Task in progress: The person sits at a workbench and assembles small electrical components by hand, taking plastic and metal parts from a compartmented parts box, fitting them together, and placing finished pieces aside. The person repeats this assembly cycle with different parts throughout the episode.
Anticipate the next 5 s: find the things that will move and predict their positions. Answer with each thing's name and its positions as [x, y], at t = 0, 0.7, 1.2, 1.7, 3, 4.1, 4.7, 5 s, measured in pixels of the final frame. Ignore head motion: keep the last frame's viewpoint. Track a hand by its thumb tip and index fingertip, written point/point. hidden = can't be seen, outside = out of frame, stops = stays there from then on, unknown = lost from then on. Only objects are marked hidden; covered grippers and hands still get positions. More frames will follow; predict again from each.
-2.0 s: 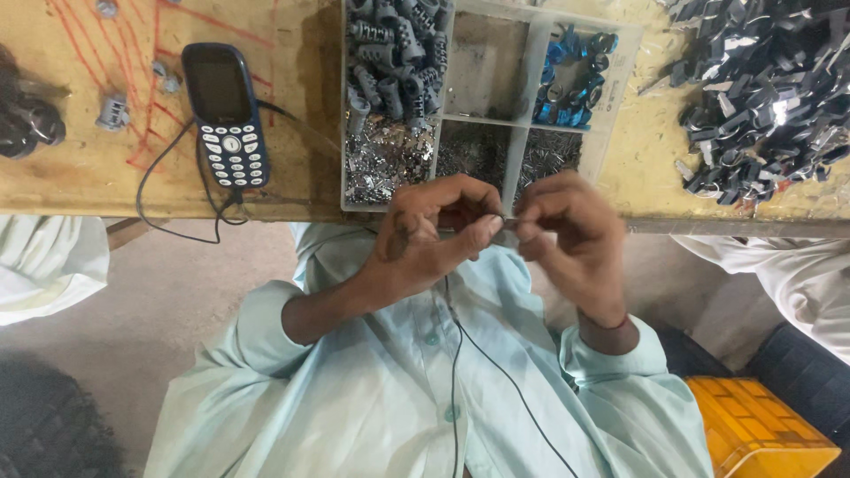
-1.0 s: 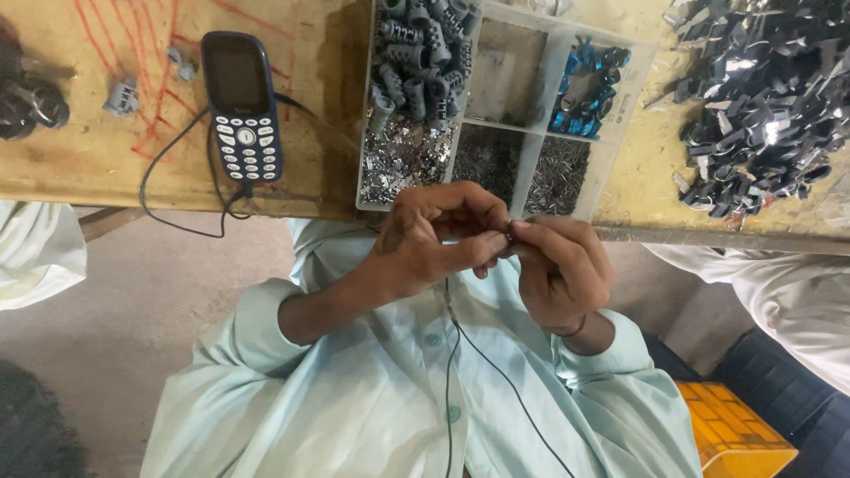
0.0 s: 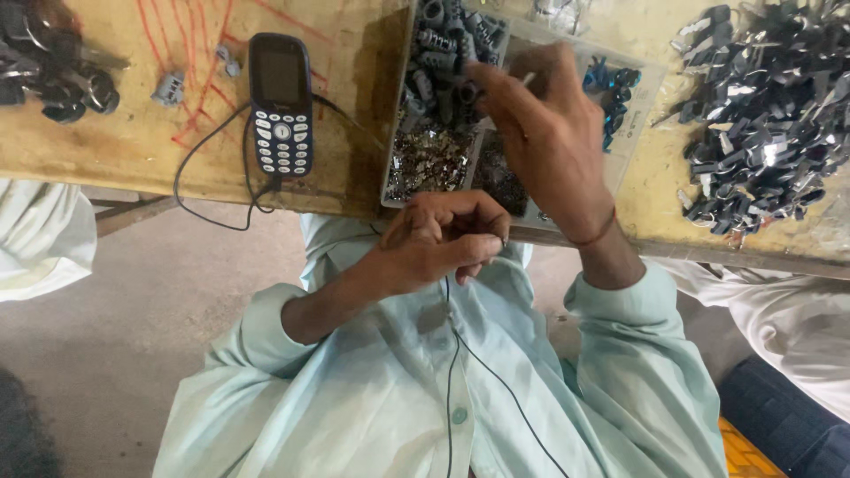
grey plastic lock barrel: hidden [516, 212] [514, 226] [516, 218] [517, 233] [515, 225] [638, 157] [631, 170]
blue metal lock cap: hidden hidden hidden hidden [521, 234] [515, 229] [590, 188] [630, 166]
black-headed keys on a ring: hidden hidden hidden hidden hidden [538, 220] [639, 167] [631, 182]
tiny metal lock shutter: [503, 243] [510, 224] [506, 224] hidden hidden hidden hidden hidden
left hand: [495, 247]/[499, 245] [509, 228]/[499, 226] [505, 234]/[493, 230] [509, 226]/[510, 205] [515, 247]/[519, 238] [501, 236]/[520, 211] [439, 205]/[441, 178] [419, 201]/[421, 186]
right hand: [504, 110]/[503, 88] [539, 210]/[524, 194] [526, 227]/[520, 211] [527, 203]/[532, 168] [536, 236]/[534, 221] [547, 237]/[547, 210] [632, 179]/[656, 139] [498, 201]/[501, 187]

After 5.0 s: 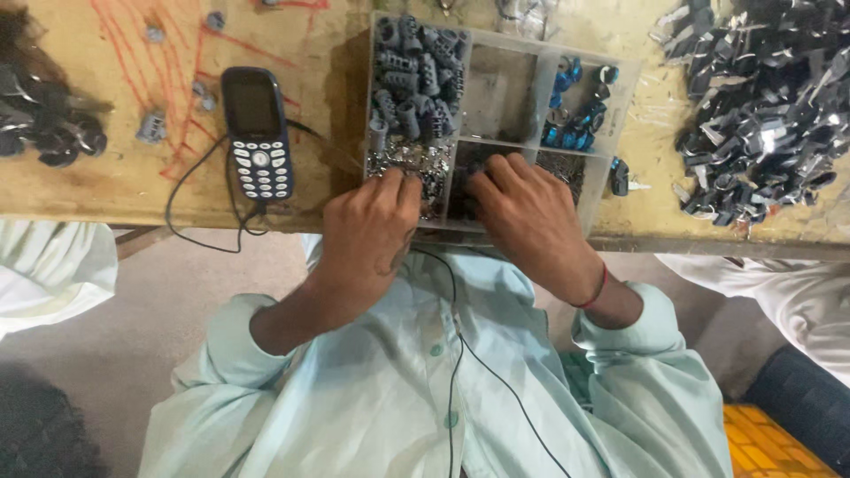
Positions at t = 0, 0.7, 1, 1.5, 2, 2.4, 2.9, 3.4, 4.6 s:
tiny metal lock shutter: hidden hidden hidden [499, 215] [505, 220] [508, 227] [505, 243] [512, 240] [493, 257]
left hand: [407, 212]/[407, 197] [395, 223]/[407, 197] [418, 213]/[411, 205] [483, 219]/[487, 204] [483, 231]/[498, 208] [487, 234]/[502, 212] [497, 259]/[501, 241] [504, 243]/[508, 231] [481, 259]/[490, 246]
right hand: [484, 207]/[485, 193] [497, 197]/[503, 187] [504, 195]/[505, 189] [513, 216]/[504, 219] [511, 220]/[499, 224] [515, 226]/[503, 229] [532, 220]/[543, 207] [524, 251]/[528, 239] [494, 262]/[504, 251]

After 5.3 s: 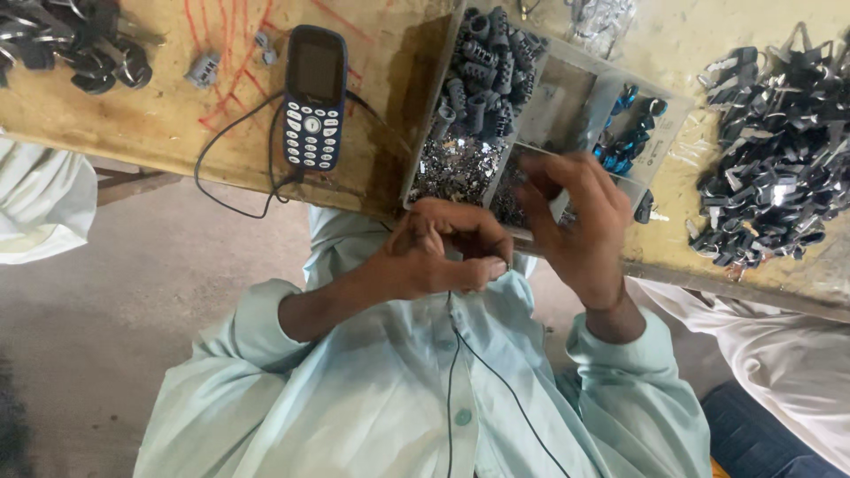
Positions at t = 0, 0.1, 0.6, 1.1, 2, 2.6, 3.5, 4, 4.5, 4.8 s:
grey plastic lock barrel: hidden [498, 120] [509, 180] [521, 237] [511, 241] [524, 247] [528, 254] [529, 249] [528, 240] [535, 243]
tiny metal lock shutter: [507, 266] [512, 273] [440, 198] [499, 252] [504, 237] hidden hidden hidden hidden hidden
left hand: [499, 273]/[508, 264] [499, 275]/[505, 268] [443, 201]/[448, 196] [489, 252]/[493, 246] [503, 249]/[490, 244] [514, 253]/[515, 241] [508, 274]/[517, 262] [492, 267]/[525, 254] [486, 262]/[529, 245] [499, 258]/[536, 246]
right hand: [514, 188]/[531, 163] [500, 157]/[515, 131] [503, 215]/[504, 193] [511, 249]/[523, 221] [525, 245]/[519, 231] [525, 264]/[547, 223] [537, 265]/[552, 245] [601, 147]/[610, 143] [631, 142]/[645, 127] [651, 159]/[656, 137]

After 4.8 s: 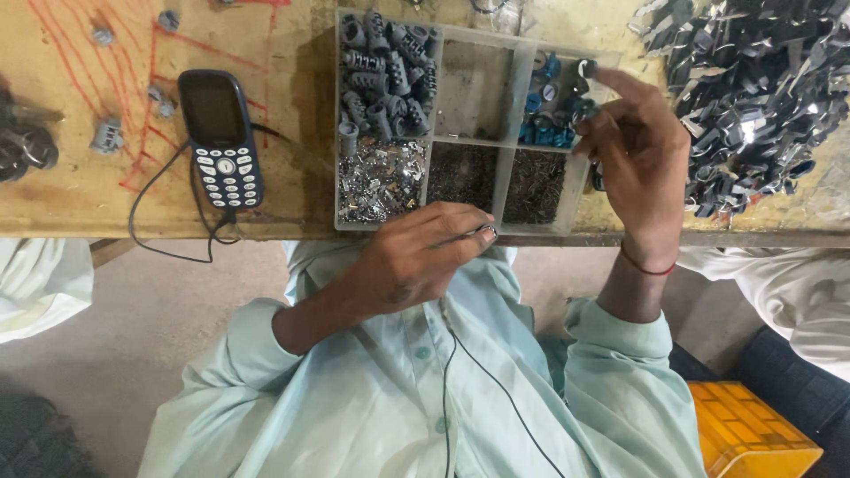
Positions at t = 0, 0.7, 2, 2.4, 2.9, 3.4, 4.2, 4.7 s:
grey plastic lock barrel: hidden hidden hidden [581, 203] [488, 197] hidden hidden hidden
blue metal lock cap: [596, 160] [596, 160] [596, 160] [594, 200] [488, 195] hidden hidden hidden
black-headed keys on a ring: [598, 177] [598, 177] [598, 177] [628, 207] [510, 224] [542, 245] hidden hidden
grey plastic lock barrel: [486, 232] [493, 241] [480, 258] [489, 255] [478, 253] [520, 263] hidden hidden
blue metal lock cap: [584, 127] [505, 241] [493, 261] [502, 257] [491, 255] [518, 278] hidden hidden
left hand: [456, 253]/[484, 236] [480, 254]/[482, 247] [486, 268]/[496, 243] [493, 264]/[500, 237] [477, 263]/[483, 235] [451, 278]/[439, 271] [397, 211]/[392, 192] [407, 216]/[406, 195]
right hand: [597, 119]/[597, 95] [521, 248]/[518, 230] [606, 205]/[624, 172] [596, 215]/[640, 197] [482, 280]/[539, 234] [525, 277]/[531, 189] [460, 200]/[467, 185] [492, 190]/[490, 191]

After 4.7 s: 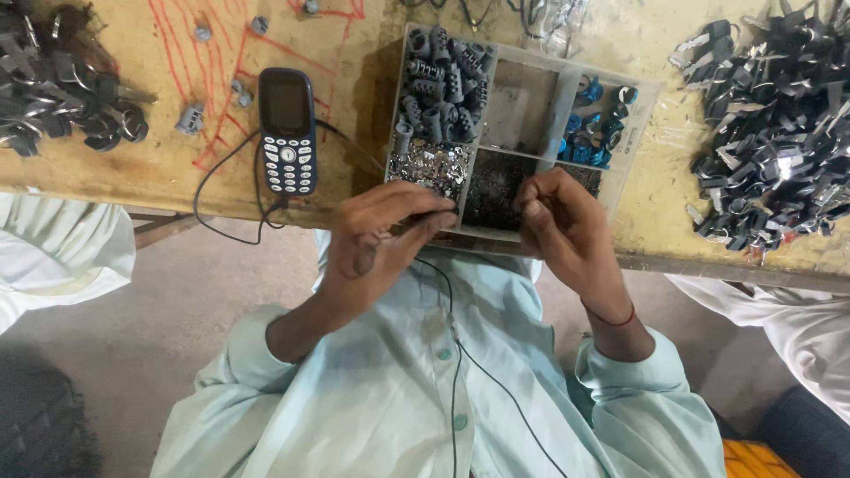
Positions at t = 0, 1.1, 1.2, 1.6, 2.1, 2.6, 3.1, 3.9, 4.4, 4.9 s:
tiny metal lock shutter: [454, 211] [515, 227] [514, 226] [521, 232] [526, 222] [517, 253] [503, 234] [520, 247] [544, 249] [583, 249]
left hand: [446, 220]/[448, 200] [491, 250]/[508, 223] [492, 249]/[508, 223] [481, 257]/[507, 227] [503, 242]/[507, 210] [505, 257]/[513, 251] [498, 238]/[497, 234] [513, 253]/[514, 243] [535, 253]/[537, 242] [583, 257]/[582, 253]
right hand: [528, 205]/[525, 206] [517, 232]/[515, 227] [518, 232]/[515, 227] [520, 229]/[523, 229] [539, 214]/[546, 216] [537, 237]/[533, 216] [555, 215]/[564, 207] [574, 240]/[574, 237] [552, 253]/[559, 246] [593, 255]/[604, 249]

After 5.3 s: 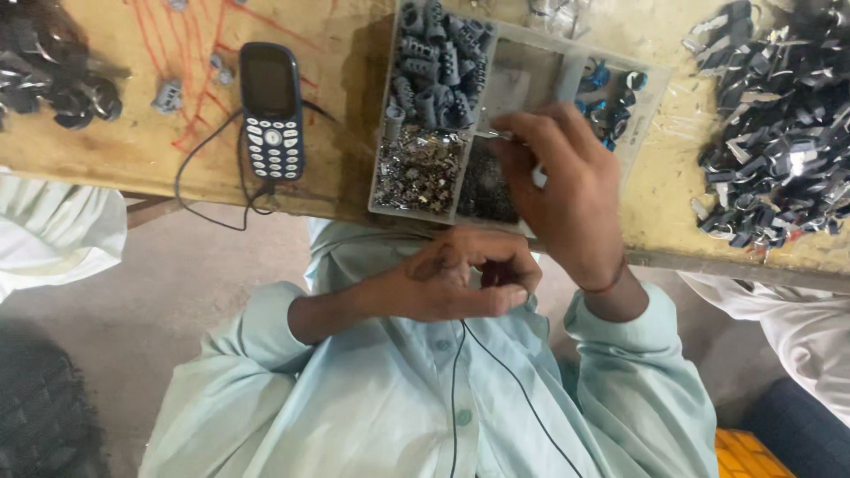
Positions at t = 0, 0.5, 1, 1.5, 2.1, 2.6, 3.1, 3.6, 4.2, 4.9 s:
grey plastic lock barrel: hidden [501, 204] [513, 235] [516, 236] [517, 239] [513, 249] [511, 257] [522, 286] [503, 300] [494, 286]
blue metal lock cap: hidden hidden hidden hidden hidden [525, 252] [525, 256] [546, 288] [563, 222] [559, 197]
tiny metal lock shutter: [529, 293] [491, 254] [500, 230] hidden hidden hidden hidden hidden hidden hidden
left hand: [517, 298]/[521, 292] [484, 264]/[488, 255] [498, 247]/[486, 244] [505, 253]/[507, 227] [499, 246]/[506, 228] [506, 266]/[512, 240] [507, 272]/[512, 253] [503, 294]/[516, 271] [483, 312]/[489, 298] [479, 301]/[483, 284]
right hand: [503, 148]/[512, 127] [498, 214]/[500, 171] [522, 234]/[516, 221] [507, 242]/[524, 212] [592, 115]/[606, 112] [540, 262]/[549, 240] [534, 270]/[556, 260] [558, 282]/[567, 264] [572, 216]/[578, 209] [563, 192]/[569, 178]

